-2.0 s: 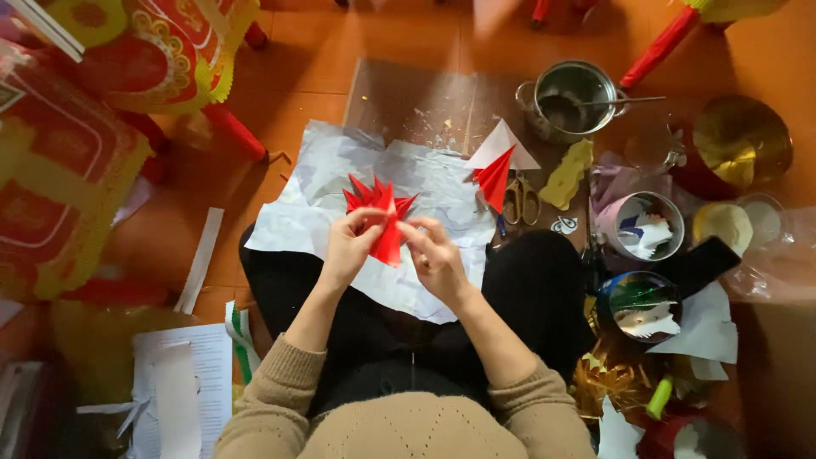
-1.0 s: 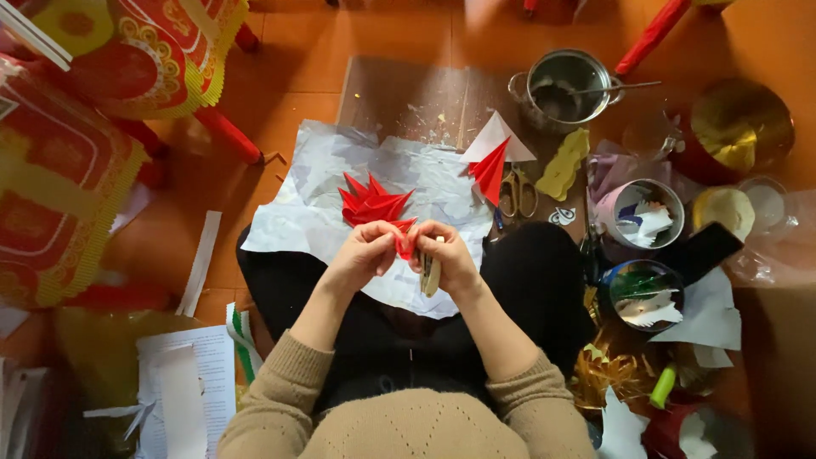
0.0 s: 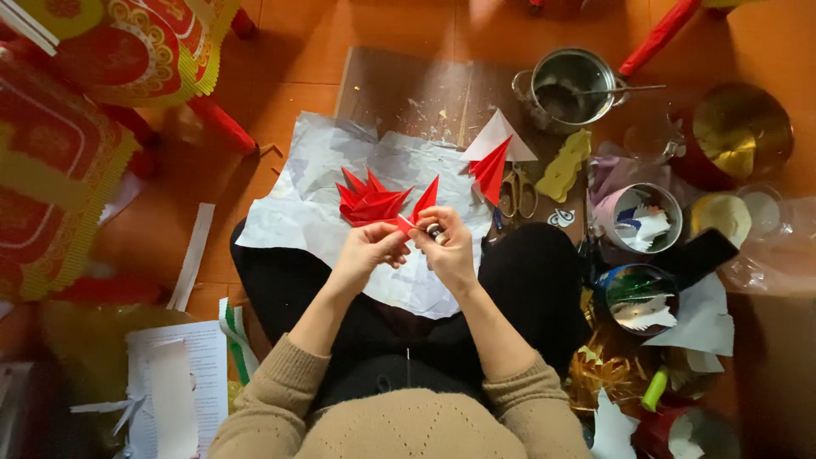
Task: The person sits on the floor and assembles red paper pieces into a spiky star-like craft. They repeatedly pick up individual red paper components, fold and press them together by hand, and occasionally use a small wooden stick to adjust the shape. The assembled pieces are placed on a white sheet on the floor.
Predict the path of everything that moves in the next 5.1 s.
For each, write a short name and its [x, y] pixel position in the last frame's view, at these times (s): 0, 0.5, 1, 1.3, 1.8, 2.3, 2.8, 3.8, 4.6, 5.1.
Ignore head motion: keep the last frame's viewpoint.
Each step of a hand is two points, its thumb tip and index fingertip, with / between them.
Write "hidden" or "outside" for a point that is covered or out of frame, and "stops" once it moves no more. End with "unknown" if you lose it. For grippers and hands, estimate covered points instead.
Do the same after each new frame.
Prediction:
red folded paper piece: [418, 209] [402, 207] [422, 219] [425, 221] [373, 233] [373, 233] hidden hidden hidden hidden
red folded paper piece: [491, 171] [491, 171] [491, 171] [491, 171] [491, 171] [493, 170] [438, 191] [417, 241] [420, 207] [411, 203]
small cream stapler: [435, 233] [431, 225] [407, 230] [412, 226] [473, 207] [488, 216] [458, 214] [441, 267] [437, 231] [452, 231]
left hand: [402, 235]/[405, 232] [381, 216]/[385, 217] [393, 221]/[399, 214] [395, 221]/[401, 211] [432, 204]/[432, 200] [478, 194]/[478, 186] [422, 200]/[425, 188] [411, 234]/[412, 228] [413, 234]/[401, 189] [395, 215]/[400, 215]
right hand: [410, 232]/[423, 215] [437, 208]/[421, 201] [405, 227]/[403, 232] [409, 221]/[409, 227] [482, 183]/[473, 182] [499, 185]/[500, 188] [433, 205]/[434, 199] [424, 238]/[425, 234] [414, 230]/[420, 215] [480, 190]/[467, 185]

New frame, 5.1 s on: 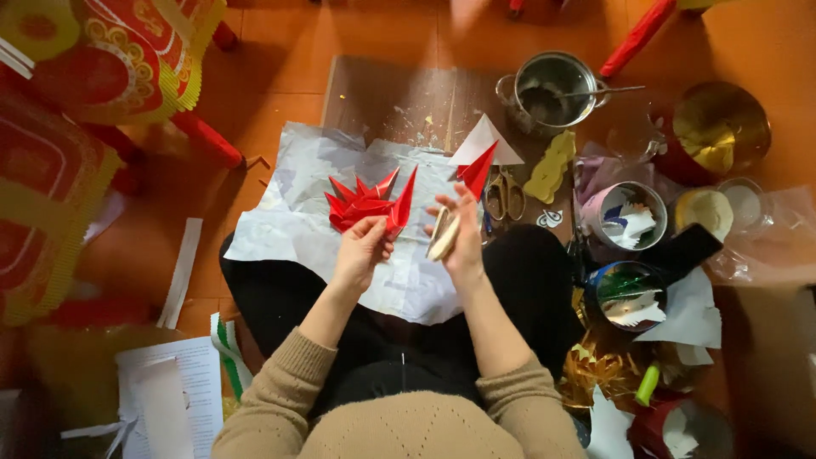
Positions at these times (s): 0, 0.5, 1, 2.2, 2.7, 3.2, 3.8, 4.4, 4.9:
red folded paper piece: [400, 208] [410, 213] [415, 225] [387, 222] [387, 222] hidden hidden hidden hidden
red folded paper piece: [478, 170] [478, 170] [478, 170] [481, 170] [480, 179] [423, 251] [400, 270] [373, 258] [385, 243]
small cream stapler: [442, 235] [406, 236] [404, 238] [499, 212] [491, 220] [440, 247] [429, 262] [416, 253] [415, 278]
left hand: [385, 221]/[390, 221] [386, 223]/[391, 216] [387, 228]/[395, 222] [474, 197]/[474, 194] [467, 186]/[474, 178] [415, 235]/[411, 236] [398, 266]/[397, 234] [364, 240]/[380, 231] [366, 244]/[367, 243]
right hand: [468, 193]/[455, 188] [396, 242]/[397, 223] [394, 243]/[396, 235] [520, 190]/[506, 194] [495, 189]/[498, 187] [414, 226]/[420, 225] [401, 233]/[408, 236] [391, 247]/[389, 244] [406, 239]/[402, 233]

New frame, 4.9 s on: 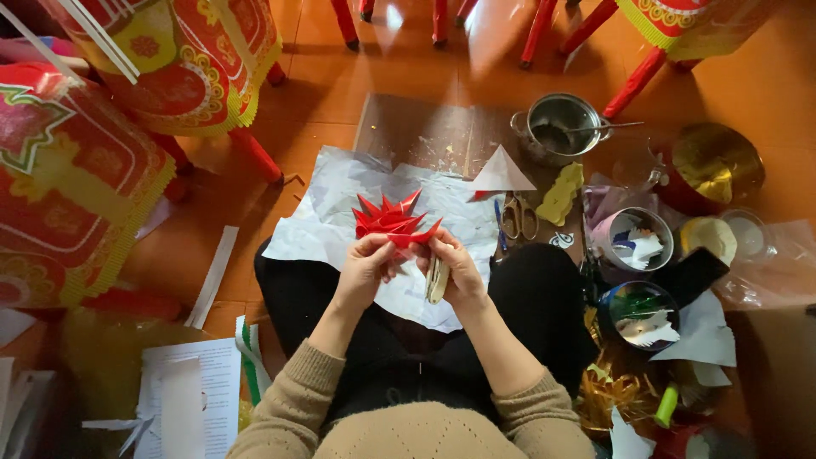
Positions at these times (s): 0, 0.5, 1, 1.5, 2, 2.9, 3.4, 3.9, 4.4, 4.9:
red folded paper piece: [413, 236] [403, 262] [396, 264] [415, 229] [401, 231] [430, 242] [408, 239] hidden hidden hidden
red paper triangle with white back: [501, 172] [501, 172] [501, 172] [501, 172] [501, 172] [501, 172] [501, 172] [507, 178] [483, 189] [421, 245]
small cream stapler: [436, 277] [429, 287] [418, 266] [431, 258] [421, 245] [418, 255] [487, 232] [498, 224] [512, 232] [442, 251]
left hand: [393, 243]/[394, 242] [401, 253]/[398, 241] [393, 252]/[405, 238] [401, 253]/[404, 254] [384, 240]/[386, 236] [400, 250]/[406, 243] [394, 219]/[393, 207] [495, 178]/[483, 167] [469, 185]/[462, 183] [415, 237]/[410, 227]
right hand: [430, 240]/[425, 236] [407, 261]/[411, 254] [398, 267]/[397, 263] [405, 256]/[411, 232] [421, 244]/[418, 221] [410, 256]/[415, 255] [498, 214]/[491, 211] [510, 209]/[501, 207] [518, 205]/[522, 211] [420, 248]/[422, 244]

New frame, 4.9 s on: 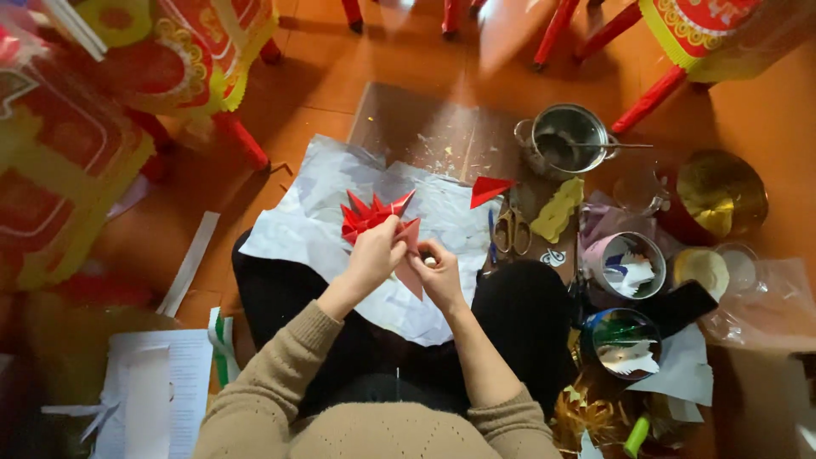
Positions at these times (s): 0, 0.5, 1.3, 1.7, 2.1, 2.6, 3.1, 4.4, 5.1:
red paper triangle with white back: [408, 255] [405, 272] [420, 284] [415, 288] [406, 270] [415, 251] [413, 269] [423, 238] [407, 236]
small cream stapler: [430, 261] [435, 261] [443, 261] [449, 259] [430, 271] [432, 289] [430, 292] [437, 262] [442, 260]
left hand: [403, 243]/[399, 233] [398, 257]/[403, 247] [397, 285]/[395, 289] [411, 289]/[420, 282] [396, 252]/[405, 245] [398, 255]/[401, 251] [403, 258]/[406, 261] [414, 267]/[406, 235] [391, 242]/[395, 243]
right hand: [407, 255]/[409, 252] [418, 250]/[410, 247] [423, 247]/[429, 253] [429, 244]/[432, 250] [405, 272]/[402, 258] [430, 250]/[433, 248] [422, 264]/[423, 261] [416, 258]/[425, 246] [448, 244]/[441, 241]

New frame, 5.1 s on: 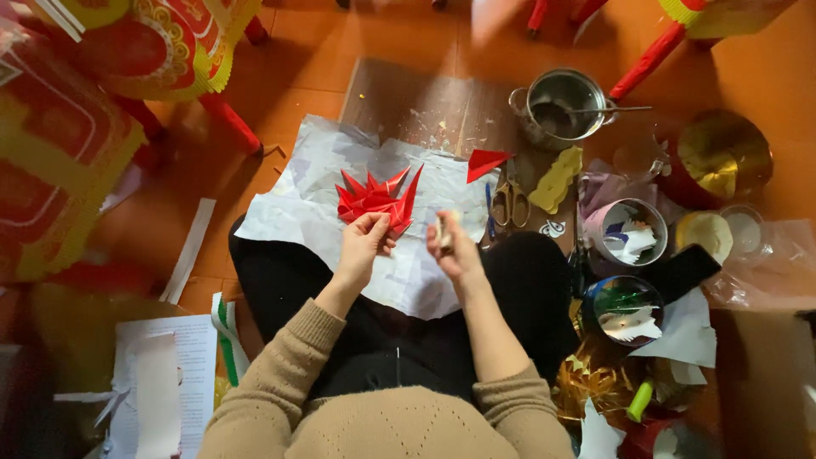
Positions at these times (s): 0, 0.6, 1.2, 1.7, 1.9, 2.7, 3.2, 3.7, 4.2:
red paper triangle with white back: [403, 208] [416, 226] [390, 229] hidden hidden hidden hidden hidden hidden
red folded paper piece: [483, 163] [483, 163] [483, 163] [483, 163] [494, 163] [424, 198] [396, 224] [377, 251] [370, 248]
small cream stapler: [441, 233] [406, 239] [410, 226] [494, 205] [499, 198] [459, 207] [411, 270] [399, 287] [381, 266]
left hand: [388, 217]/[392, 218] [393, 229]/[393, 223] [379, 240]/[379, 230] [439, 195]/[436, 185] [479, 176]/[481, 154] [416, 205]/[424, 197] [381, 227]/[382, 225] [377, 241]/[376, 228] [370, 248]/[383, 220]
right hand: [446, 217]/[439, 214] [401, 243]/[402, 235] [404, 228]/[404, 227] [507, 202]/[489, 194] [502, 197]/[490, 196] [429, 206]/[428, 202] [416, 226]/[416, 220] [386, 251]/[390, 243] [371, 259]/[368, 255]

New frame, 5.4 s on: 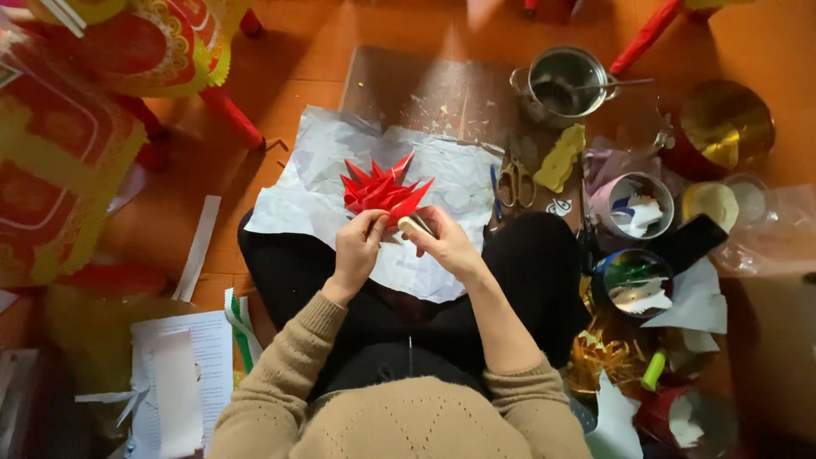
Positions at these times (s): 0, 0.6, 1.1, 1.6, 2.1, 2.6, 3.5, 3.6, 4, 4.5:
red folded paper piece: [407, 207] [420, 222] [408, 213] [412, 213] [419, 225] stops
small cream stapler: [416, 227] [405, 239] [445, 206] [584, 234] [594, 245] stops
small white cardboard box: [703, 340] [703, 340] [703, 340] [703, 340] [703, 340] [703, 340] [703, 340] [703, 340] [701, 346] [698, 362]
left hand: [386, 216]/[389, 215] [399, 251]/[401, 223] [384, 221]/[375, 189] [396, 218]/[394, 194] [297, 125]/[300, 125] [231, 117]/[234, 109] [488, 284]/[503, 276] [514, 316]/[532, 309] [522, 329]/[537, 327] [522, 332]/[537, 324]
right hand: [405, 232]/[409, 213] [396, 238]/[401, 239] [439, 204]/[442, 201] [573, 239]/[600, 229] [336, 267]/[334, 255] [300, 340]/[297, 339] [588, 327]/[585, 326] [603, 342]/[600, 344] [698, 356]/[696, 364] [695, 384]/[708, 379]

